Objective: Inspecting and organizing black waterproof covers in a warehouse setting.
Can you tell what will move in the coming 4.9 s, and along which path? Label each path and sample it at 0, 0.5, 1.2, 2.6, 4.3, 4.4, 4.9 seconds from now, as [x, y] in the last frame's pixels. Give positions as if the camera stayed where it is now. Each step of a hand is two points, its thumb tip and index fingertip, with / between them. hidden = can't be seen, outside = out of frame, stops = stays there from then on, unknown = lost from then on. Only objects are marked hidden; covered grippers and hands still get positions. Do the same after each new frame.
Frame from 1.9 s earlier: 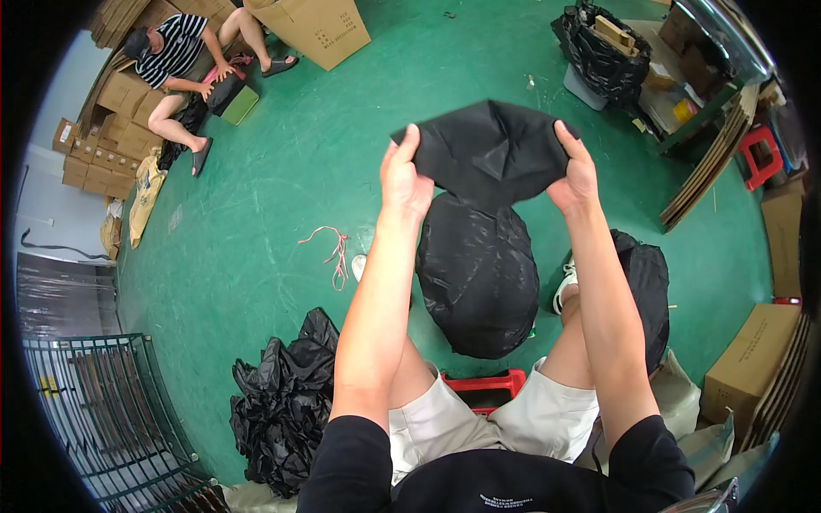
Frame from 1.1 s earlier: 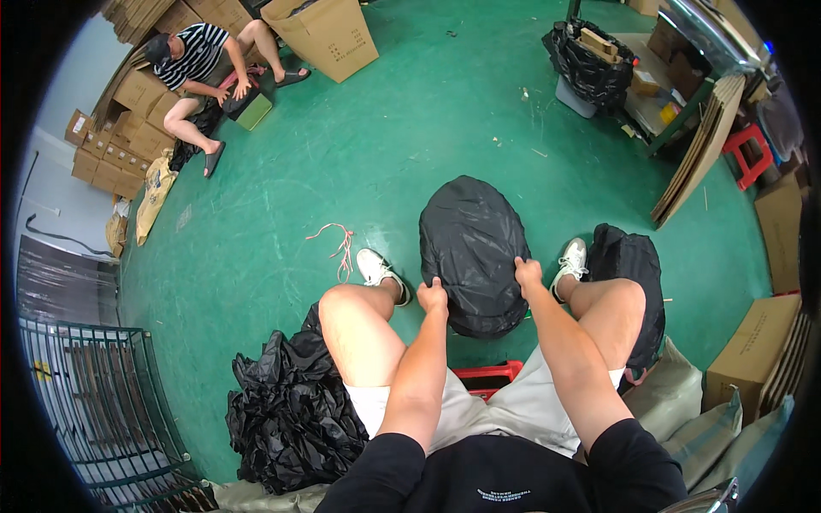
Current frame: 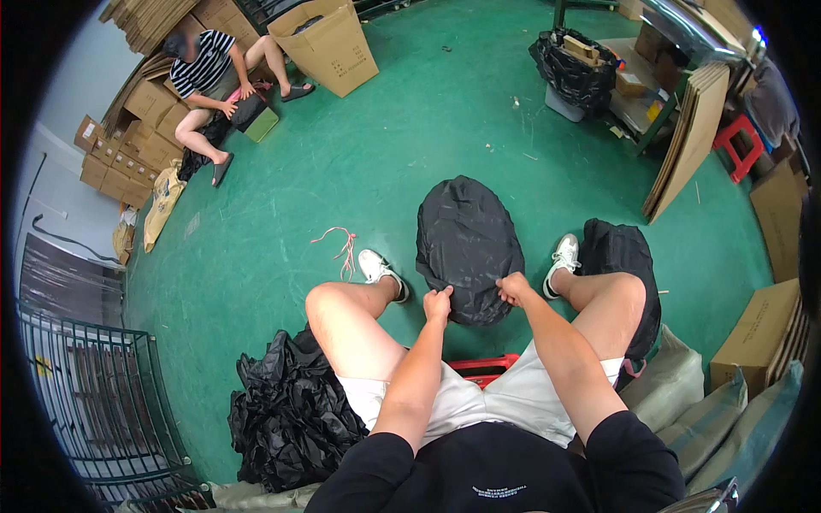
left hand: [452, 284]/[447, 293] [470, 285]/[471, 298] [441, 283]/[435, 293] [509, 202]/[494, 183] [468, 280]/[441, 283] [467, 284]/[439, 279] [308, 264]/[292, 258]
right hand: [498, 280]/[501, 292] [513, 272]/[520, 274] [498, 295]/[509, 301] [499, 308]/[503, 321] [508, 264]/[523, 272] [510, 268]/[525, 271] [600, 267]/[605, 263]

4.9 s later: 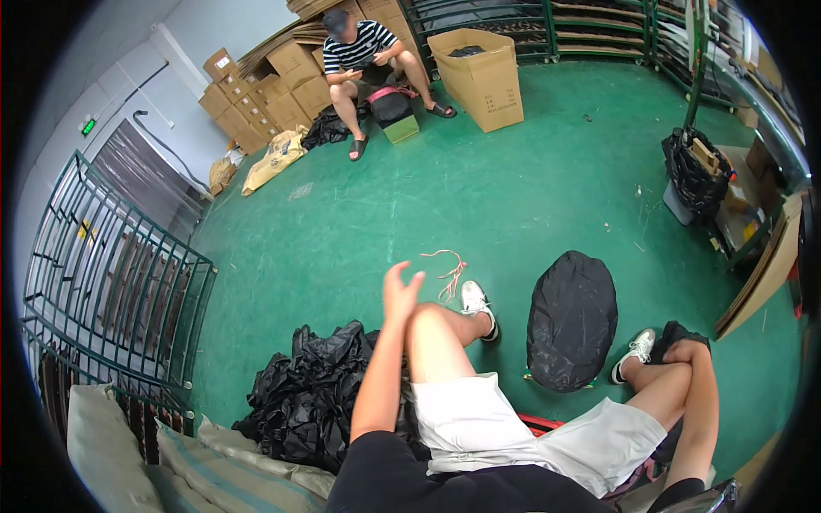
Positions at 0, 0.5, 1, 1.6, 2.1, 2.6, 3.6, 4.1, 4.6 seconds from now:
black waterproof cover: hidden hidden hidden [381, 408] [336, 342] [572, 275] [606, 246] [604, 236] [594, 241]
left hand: [421, 274]/[405, 263] [415, 433]/[397, 431] [410, 415]/[402, 414] [357, 406]/[363, 405] [307, 333]/[310, 324] [550, 283]/[573, 265] [575, 233]/[567, 229] [577, 246]/[585, 243] [547, 211]/[556, 214]
right hand: [664, 362]/[668, 359] [662, 355]/[670, 359] [666, 338]/[677, 335] [664, 341]/[676, 337] [668, 355]/[679, 348] [608, 268]/[586, 272] [605, 272]/[607, 266] [607, 255]/[606, 251] [646, 245]/[638, 235]

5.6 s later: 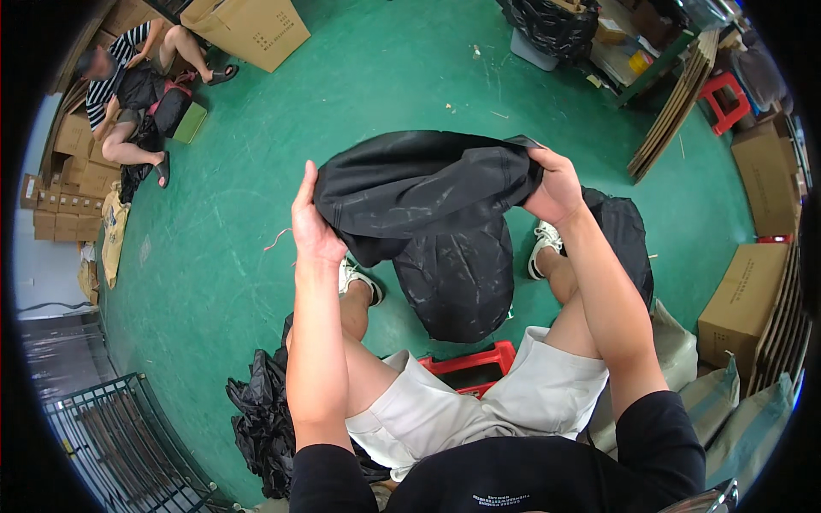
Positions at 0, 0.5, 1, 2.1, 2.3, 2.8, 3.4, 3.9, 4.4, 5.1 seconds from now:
black waterproof cover: [426, 190] [426, 195] [477, 195] [468, 210] [476, 209] [462, 194] [469, 174] [463, 170] [440, 172] [433, 176]
left hand: [307, 164]/[347, 157] [287, 170]/[332, 162] [370, 168]/[428, 177] [396, 214]/[410, 166] [395, 207]/[406, 151] [377, 185]/[387, 161] [399, 188]/[367, 137] [421, 193]/[421, 171] [372, 160]/[388, 151] [374, 173]/[377, 173]
right hand: [529, 148]/[509, 140] [546, 136]/[507, 143] [561, 135]/[531, 133] [543, 177]/[499, 152] [563, 160]/[520, 145] [585, 158]/[505, 152] [536, 138]/[508, 134] [535, 138]/[516, 132] [510, 136]/[498, 131] [482, 145]/[479, 151]

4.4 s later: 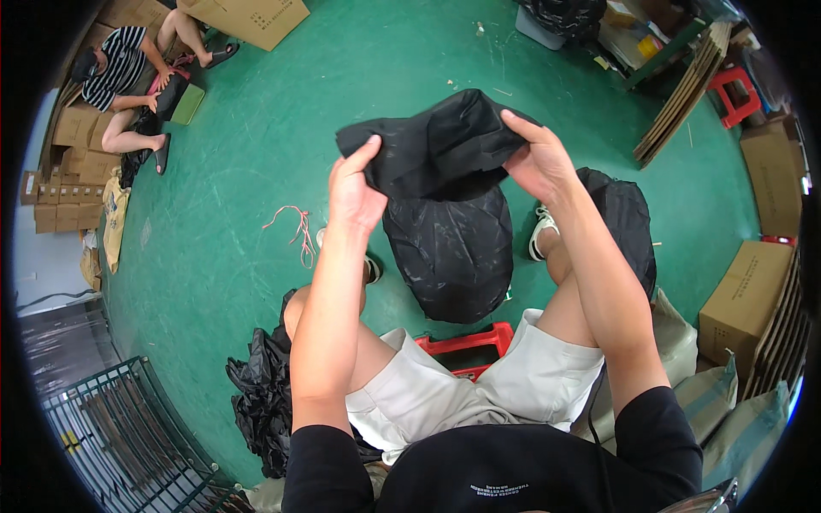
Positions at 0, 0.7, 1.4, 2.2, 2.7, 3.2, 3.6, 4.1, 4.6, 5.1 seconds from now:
black waterproof cover: [439, 147] [434, 152] [445, 216] [451, 216] [451, 216] [449, 220] [450, 233] stops
left hand: [366, 134]/[383, 125] [372, 148]/[375, 148] [414, 260]/[413, 266] [437, 272]/[429, 276] [438, 276]/[429, 277] [441, 290]/[435, 300] [422, 345]/[421, 334] [281, 366]/[285, 365] [383, 386]/[377, 386] [371, 391]/[370, 394]
right hand: [511, 111]/[498, 106] [483, 121]/[481, 127] [495, 224]/[508, 226] [492, 261]/[495, 267] [490, 267]/[494, 274] [518, 215]/[533, 219] [578, 200]/[586, 208] [584, 182]/[586, 186] [571, 187]/[573, 193] [577, 187]/[579, 194]

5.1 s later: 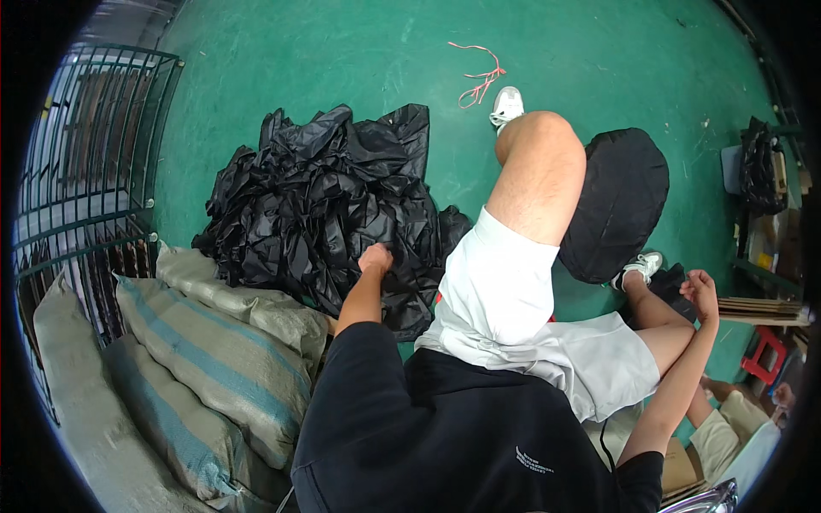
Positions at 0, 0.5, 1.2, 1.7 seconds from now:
black waterproof cover: [391, 250] [380, 133] [679, 138] [652, 91]
left hand: [388, 251]/[382, 253] [350, 120]/[352, 130] [656, 69]/[651, 76] [653, 56]/[649, 66]
right hand: [692, 270]/[688, 275] [686, 253]/[684, 256] unknown

